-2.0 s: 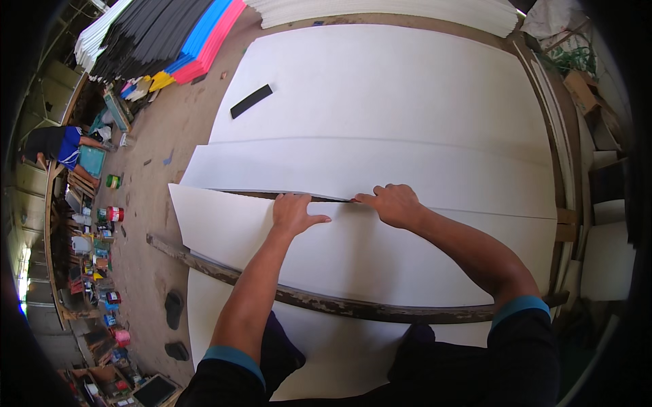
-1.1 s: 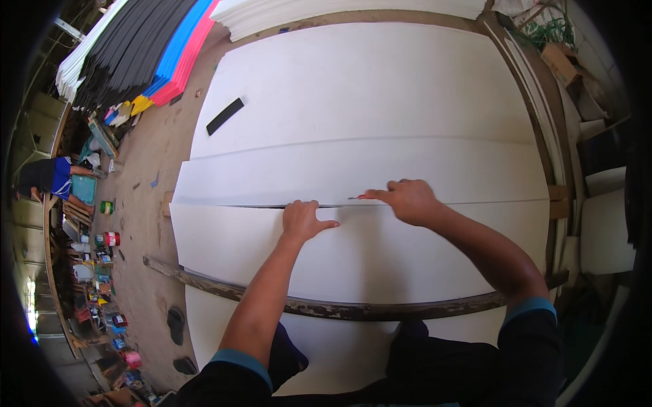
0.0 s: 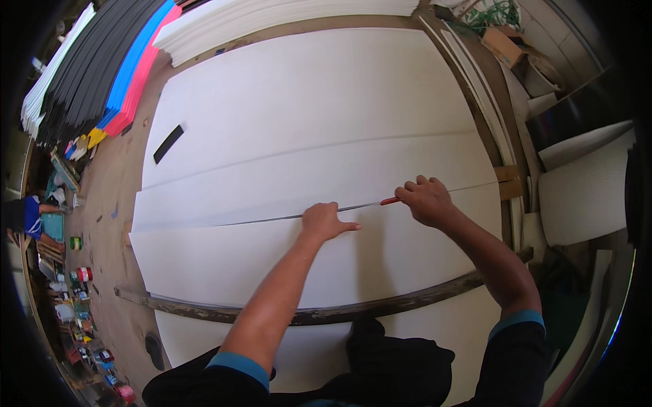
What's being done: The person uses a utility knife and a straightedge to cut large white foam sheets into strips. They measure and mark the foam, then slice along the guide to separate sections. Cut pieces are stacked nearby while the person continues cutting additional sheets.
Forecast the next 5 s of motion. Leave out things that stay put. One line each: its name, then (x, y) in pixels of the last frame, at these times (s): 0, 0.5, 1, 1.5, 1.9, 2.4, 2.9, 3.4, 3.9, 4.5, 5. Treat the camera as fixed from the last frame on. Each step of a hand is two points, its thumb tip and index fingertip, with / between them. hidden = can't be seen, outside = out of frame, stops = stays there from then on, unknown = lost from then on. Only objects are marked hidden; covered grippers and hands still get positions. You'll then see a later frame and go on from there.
red utility knife: (390, 200) (389, 201) (463, 188) (434, 194) (457, 188) (443, 192) (493, 186) (521, 183) (376, 241) (287, 293) (287, 293)
long white foam strip: (321, 177) (321, 177) (321, 177) (321, 177) (321, 177) (321, 177) (321, 177) (321, 177) (321, 177) (284, 174) (286, 174)
wide white foam sheet: (324, 260) (330, 259) (338, 261) (332, 260) (339, 263) (336, 263) (342, 262) (337, 263) (288, 253) stops
left hand: (356, 229)/(329, 218) (360, 231)/(337, 219) (359, 235)/(332, 221) (345, 230)/(321, 216) (397, 226)/(377, 211) (395, 226)/(376, 211) (397, 227)/(376, 213) (397, 226)/(377, 211) (291, 237)/(297, 215) (244, 221)/(239, 201) (245, 222)/(238, 200)
right hand: (410, 198)/(405, 196) (407, 199)/(389, 201) (475, 186)/(465, 188) (443, 194)/(429, 196) (466, 191)/(451, 190) (451, 192)/(438, 193) (499, 186)/(492, 183) (519, 192)/(517, 186) (394, 246)/(392, 235) (304, 249)/(300, 238) (321, 198)/(307, 185)

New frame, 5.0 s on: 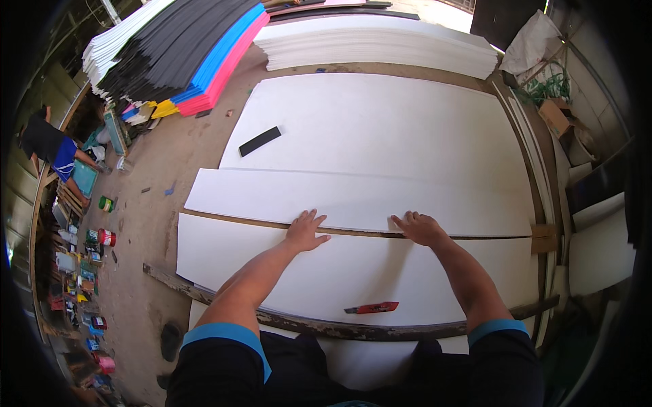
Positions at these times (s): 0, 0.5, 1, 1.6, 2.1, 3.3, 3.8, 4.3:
long white foam strip: (359, 203) (377, 190) (376, 214) (392, 291) (448, 302) (412, 104) (396, 67) (382, 47)
left hand: (328, 238)/(324, 216) (318, 195)/(312, 186) (321, 212)/(324, 204) (305, 287)/(328, 281) outside outside outside outside
right hand: (405, 229)/(396, 215) (457, 193)/(449, 182) (453, 213)/(449, 209) (508, 277)/(490, 269) unknown

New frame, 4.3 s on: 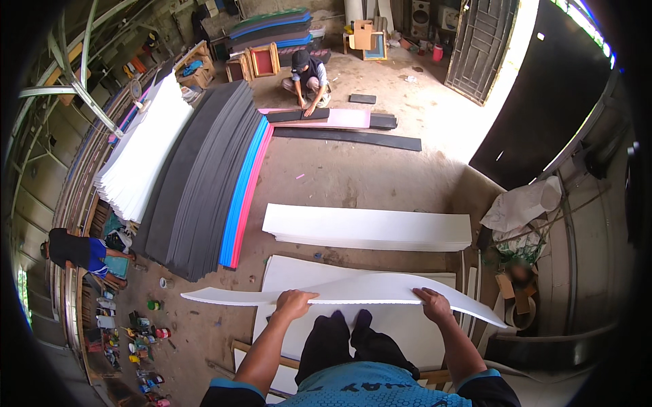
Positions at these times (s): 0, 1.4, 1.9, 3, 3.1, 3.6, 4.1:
long white foam strip: (360, 289) (356, 215) (354, 228) (358, 226) (357, 227) (360, 227) (391, 226)
left hand: (311, 304)/(318, 295) (316, 232)/(327, 220) (320, 251)/(329, 239) (341, 236)/(346, 246) (340, 238)/(346, 247) (338, 241)/(343, 256) (365, 269)/(358, 269)
right hand: (426, 301)/(415, 290) (404, 230)/(396, 223) (400, 245)/(394, 240) (361, 223)/(362, 214) (360, 223)/(361, 216) (367, 237)/(367, 220) (387, 274)/(393, 270)

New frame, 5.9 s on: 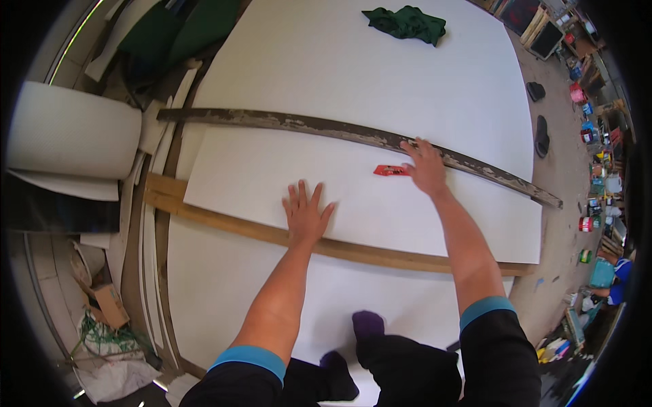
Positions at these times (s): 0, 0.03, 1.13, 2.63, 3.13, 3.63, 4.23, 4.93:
wide white foam sheet: (357, 198) (359, 199) (364, 200) (372, 191) (357, 190) stops
black rectangular template: (466, 339) (466, 339) (466, 339) (466, 339) (467, 337) (454, 307) (212, 264) (169, 214)
long dark worn straightedge: (367, 135) (371, 137) (385, 86) stops
left hand: (335, 211)/(320, 188) (335, 210)/(321, 187) (327, 209)/(316, 186) (325, 278)/(337, 250) (403, 317)/(417, 302) (422, 288)/(422, 263) (212, 231)/(214, 217) (187, 228)/(188, 230)
right hand: (403, 173)/(403, 150) (408, 165)/(407, 143) (404, 191)/(417, 167) (393, 283)/(413, 269) (441, 328)/(455, 329) (429, 311)/(448, 306) (288, 239)/(280, 212) (193, 203)/(189, 181)

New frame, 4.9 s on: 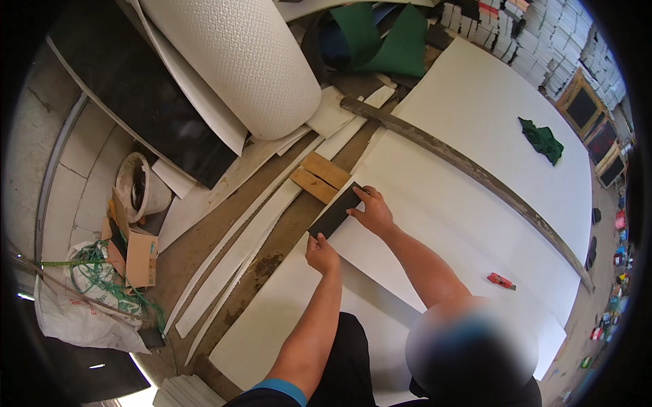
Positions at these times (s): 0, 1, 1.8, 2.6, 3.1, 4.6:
red utility knife: (500, 281) (500, 281) (500, 278) (362, 182) (356, 182) (576, 312)
black rectangular template: (336, 211) (344, 198) (334, 205) (342, 198) (342, 198) (551, 326)
left hand: (319, 233)/(311, 235) (339, 203)/(331, 193) (330, 196)/(322, 185) (335, 203)/(329, 190) (335, 203)/(329, 190) (530, 308)/(516, 284)
right hand: (349, 212)/(355, 187) (354, 215)/(359, 192) (483, 270)/(492, 270) (376, 198)/(362, 181) (368, 197)/(356, 183) (557, 310)/(552, 312)

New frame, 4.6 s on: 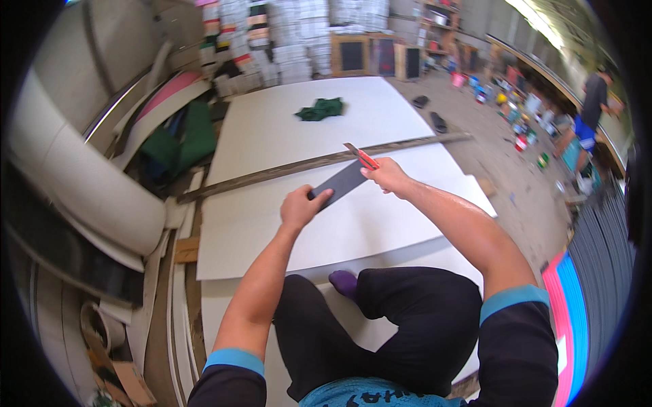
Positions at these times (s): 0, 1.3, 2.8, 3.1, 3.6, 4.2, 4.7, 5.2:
red utility knife: (365, 158) (479, 220) (478, 214) (477, 214) (483, 212) (489, 223) stops
black rectangular template: (339, 184) (460, 218) (460, 215) (459, 216) (464, 216) (475, 219) stops
left hand: (333, 195)/(315, 197) (454, 210)/(460, 195) (458, 209)/(465, 204) (458, 210)/(466, 204) (461, 214)/(474, 206) (465, 210)/(478, 209) (468, 213)/(479, 211) (470, 212)/(477, 214)
right hand: (361, 175)/(368, 180) (469, 233)/(477, 233) (464, 225)/(469, 230) (461, 228)/(469, 230) (470, 226)/(475, 229) (480, 232)/(479, 238) (486, 233)/(483, 239) (485, 234)/(481, 241)

